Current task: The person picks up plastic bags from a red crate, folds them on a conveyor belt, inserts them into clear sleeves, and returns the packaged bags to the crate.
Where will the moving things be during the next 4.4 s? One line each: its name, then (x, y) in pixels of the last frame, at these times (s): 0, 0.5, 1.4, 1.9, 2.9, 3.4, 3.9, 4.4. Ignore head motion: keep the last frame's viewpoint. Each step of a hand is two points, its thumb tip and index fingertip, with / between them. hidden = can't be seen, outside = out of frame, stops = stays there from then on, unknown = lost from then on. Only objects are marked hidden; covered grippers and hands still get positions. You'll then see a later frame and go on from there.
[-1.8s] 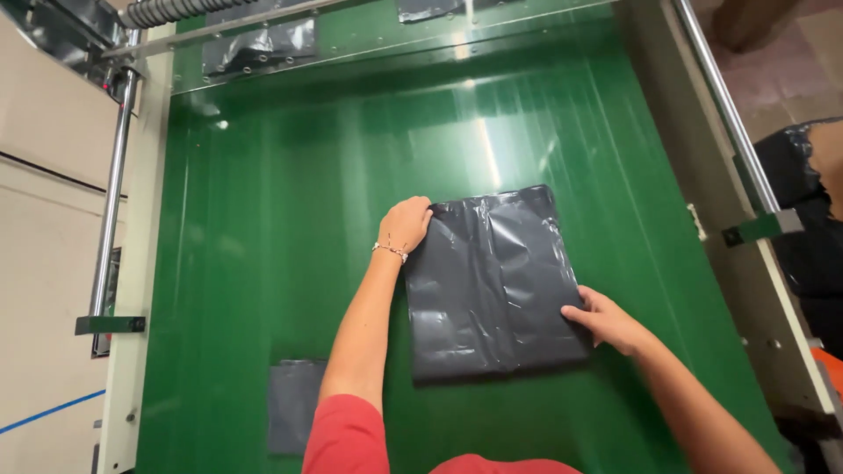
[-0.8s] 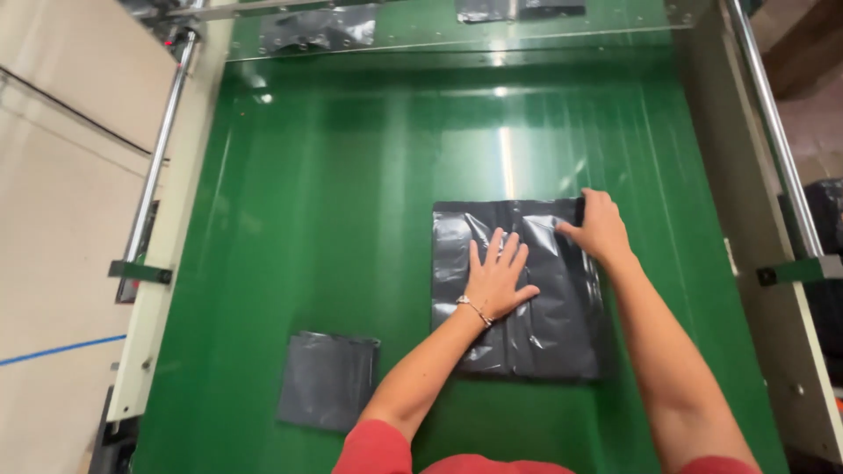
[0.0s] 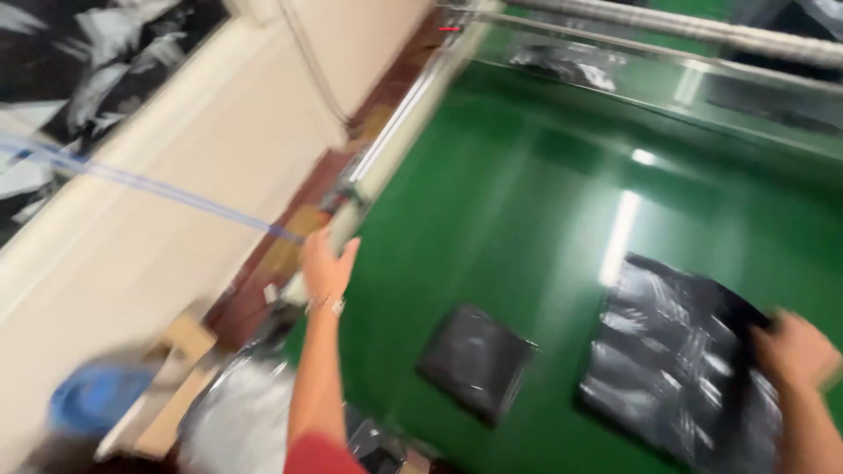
large black plastic bag: (685, 366) (693, 371) (678, 414) (657, 384) (662, 422) (671, 434) (662, 437) (652, 467)
left hand: (355, 240)/(330, 229) (375, 218)/(349, 208) (591, 308)/(625, 345) (678, 338)/(722, 387) (605, 341)/(599, 333) (665, 441)/(674, 394) (603, 431)/(612, 428) (636, 428)/(607, 418)
right hand: (753, 328)/(764, 324) (764, 335)/(780, 318) (780, 424)/(781, 409) (746, 352)/(755, 337) outside (652, 415)/(706, 401) (589, 465)/(614, 430) outside

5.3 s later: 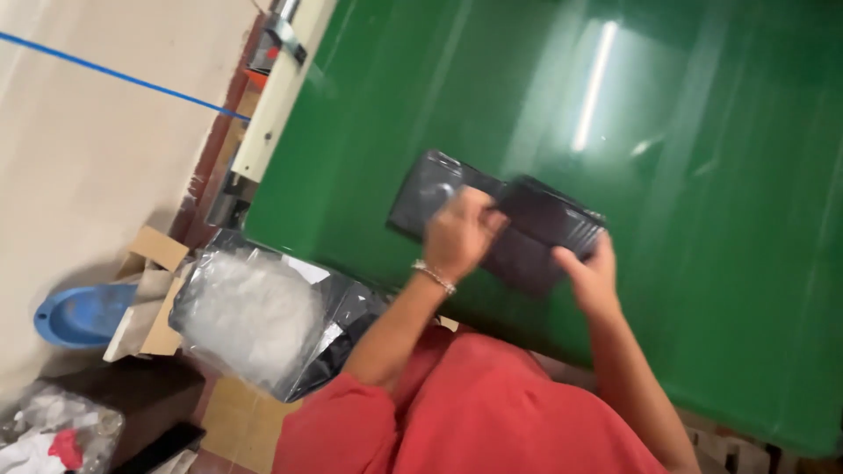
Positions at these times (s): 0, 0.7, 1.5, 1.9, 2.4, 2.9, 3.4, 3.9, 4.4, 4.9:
large black plastic bag: (540, 234) (461, 206) (453, 226) (463, 248) (538, 303) (510, 242) (464, 254) (454, 237) (432, 181) (427, 170)
small folded black plastic bag: (432, 195) (461, 243) hidden hidden hidden hidden hidden hidden hidden hidden
clear plastic sleeve: hidden hidden (240, 311) (240, 247) (431, 161) (410, 158) (426, 152) (442, 167) (416, 150) (412, 149)
left hand: (504, 218)/(489, 202) (455, 195)/(442, 174) (271, 329)/(276, 331) (295, 252)/(302, 246) (470, 226)/(460, 212) (461, 188)/(459, 189) (481, 198)/(477, 197) (422, 231)/(400, 223) (399, 207)/(383, 214) (407, 220)/(407, 214)
right hand: (557, 248)/(579, 230) (480, 215)/(487, 161) (468, 217)/(474, 210) (490, 241)/(489, 224) (568, 305)/(572, 288) (529, 244)/(534, 232) (472, 249)/(484, 235) (475, 231)/(504, 203) (472, 192)/(473, 193) (461, 183)/(464, 183)

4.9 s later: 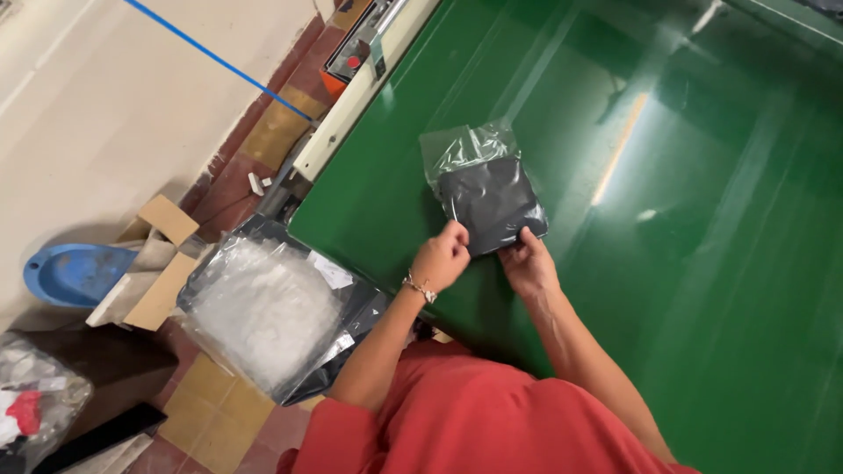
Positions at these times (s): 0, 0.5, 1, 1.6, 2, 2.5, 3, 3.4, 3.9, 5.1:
large black plastic bag: (491, 204) (487, 206) (486, 213) (506, 196) (490, 178) (473, 185) stops
clear plastic sleeve: (481, 182) (469, 173) (466, 167) (501, 178) (490, 179) (481, 194) (481, 194) (481, 194) (489, 186) (489, 183)
small white paper label: hidden hidden hidden hidden hidden hidden (308, 277) (446, 287) (545, 289) hidden
left hand: (461, 249)/(462, 243) (518, 184)/(517, 166) (533, 181)/(528, 182) (513, 224)/(500, 211) (473, 225)/(462, 224) (331, 263)/(318, 260) (306, 268)/(307, 273) (442, 286)/(438, 285) (493, 242)/(487, 237) (519, 196)/(526, 180)
right hand: (519, 223)/(521, 223) (512, 224)/(516, 218) (513, 236)/(519, 213) (541, 212)/(547, 210) (524, 183)/(522, 185) (556, 253)/(559, 236) (544, 250)/(546, 236) (449, 299)/(446, 294) (546, 297)/(544, 302) (470, 190)/(484, 205)

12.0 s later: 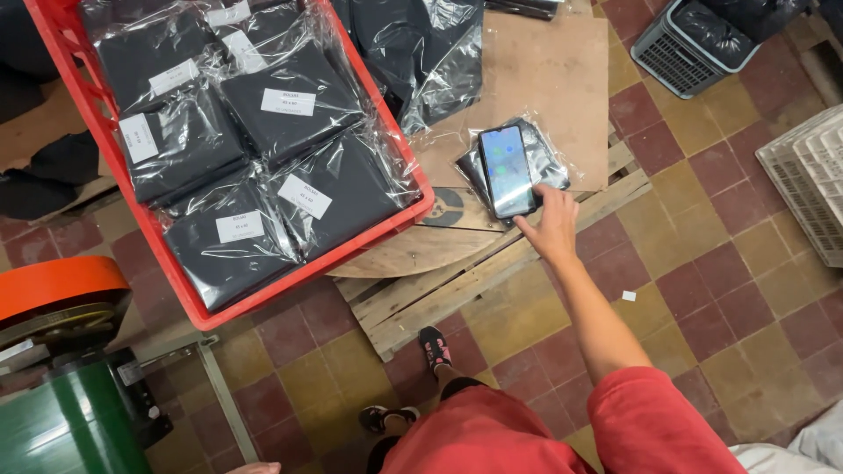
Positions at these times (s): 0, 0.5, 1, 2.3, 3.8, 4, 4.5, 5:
right hand: (516, 220)/(534, 187) (513, 214)/(532, 186) (518, 238)/(527, 223) outside outside outside outside outside

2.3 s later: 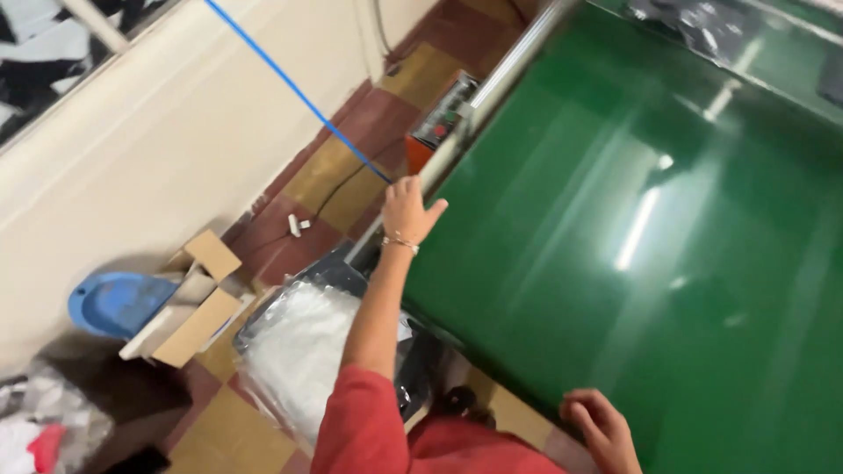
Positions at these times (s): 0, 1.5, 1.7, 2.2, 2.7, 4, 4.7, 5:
left hand: (444, 202)/(418, 183) (63, 414)/(58, 401) (103, 331)/(100, 326) (142, 211)/(151, 211) (306, 24)/(309, 28) (671, 2)/outside outside outside
right hand: (573, 405)/(566, 403) (310, 378)/(326, 346) (260, 296)/(272, 267) (299, 40)/(322, 11) outside outside outside outside

